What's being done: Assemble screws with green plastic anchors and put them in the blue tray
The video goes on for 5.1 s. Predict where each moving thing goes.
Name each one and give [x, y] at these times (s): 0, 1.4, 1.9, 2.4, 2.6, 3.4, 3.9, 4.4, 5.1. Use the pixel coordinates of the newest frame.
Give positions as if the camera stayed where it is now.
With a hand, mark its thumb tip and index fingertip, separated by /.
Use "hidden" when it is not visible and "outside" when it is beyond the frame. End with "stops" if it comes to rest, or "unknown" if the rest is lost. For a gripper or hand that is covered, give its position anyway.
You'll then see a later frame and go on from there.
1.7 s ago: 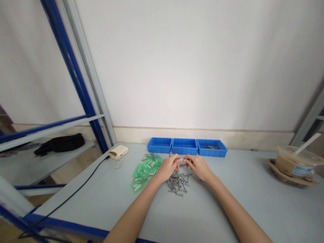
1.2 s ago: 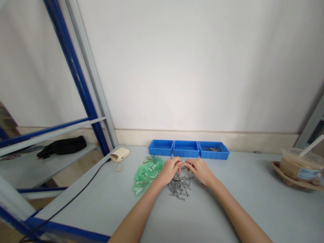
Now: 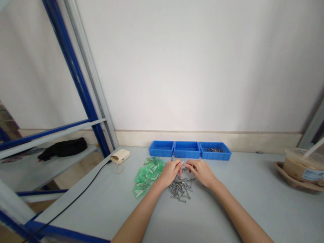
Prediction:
translucent green plastic anchor: [182, 163] [183, 166] [184, 168] [185, 166] [185, 166] [187, 166] stops
silver metal screw: [185, 165] [186, 168] [188, 169] [189, 167] stops
left hand: [183, 162]/[182, 172] [183, 167]/[184, 170] [186, 168]/[187, 171] [187, 166]/[187, 170] [187, 167]/[187, 170] [188, 166]/[186, 176] [188, 166]/[188, 174] [191, 170]/[190, 172] [190, 167]/[188, 175]
right hand: [186, 164]/[187, 170] [190, 168]/[186, 166] stops

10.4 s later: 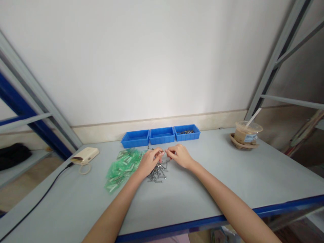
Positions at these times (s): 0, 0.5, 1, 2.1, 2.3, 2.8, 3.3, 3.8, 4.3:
right hand: [166, 151]/[169, 159] [165, 151]/[164, 153] [165, 151]/[166, 154] [165, 151]/[165, 152] [165, 150]/[166, 152] [165, 151]/[166, 154] [164, 153]/[165, 154] [164, 153]/[164, 153] [167, 149]/[168, 153]

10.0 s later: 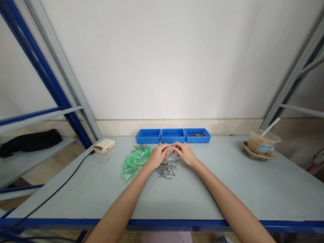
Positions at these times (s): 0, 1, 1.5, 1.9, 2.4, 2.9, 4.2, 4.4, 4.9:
right hand: [172, 148]/[172, 151] [172, 147]/[174, 155] [172, 146]/[171, 150] [171, 148]/[172, 151] [172, 147]/[172, 150] [172, 147]/[171, 148] [172, 148]/[172, 151] [172, 148]/[173, 154] [172, 149]/[176, 156]

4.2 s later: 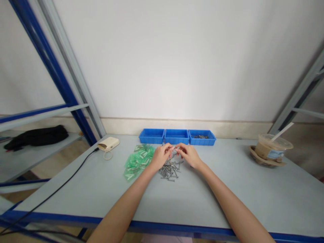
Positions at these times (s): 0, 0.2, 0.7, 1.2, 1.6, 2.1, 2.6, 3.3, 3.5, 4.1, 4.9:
silver metal screw: [176, 148] [176, 149] [177, 149] [177, 150] [177, 149] [177, 149] [177, 149] [178, 149] [178, 152] [181, 163] [186, 182]
right hand: [175, 149]/[175, 152] [176, 149]/[177, 155] [176, 150]/[180, 158] [177, 148]/[179, 156] [178, 147]/[180, 157] [177, 148]/[179, 158] [177, 148]/[178, 155] [178, 147]/[180, 156] [178, 147]/[180, 155] [174, 217]/[164, 198] [185, 177]/[187, 182]

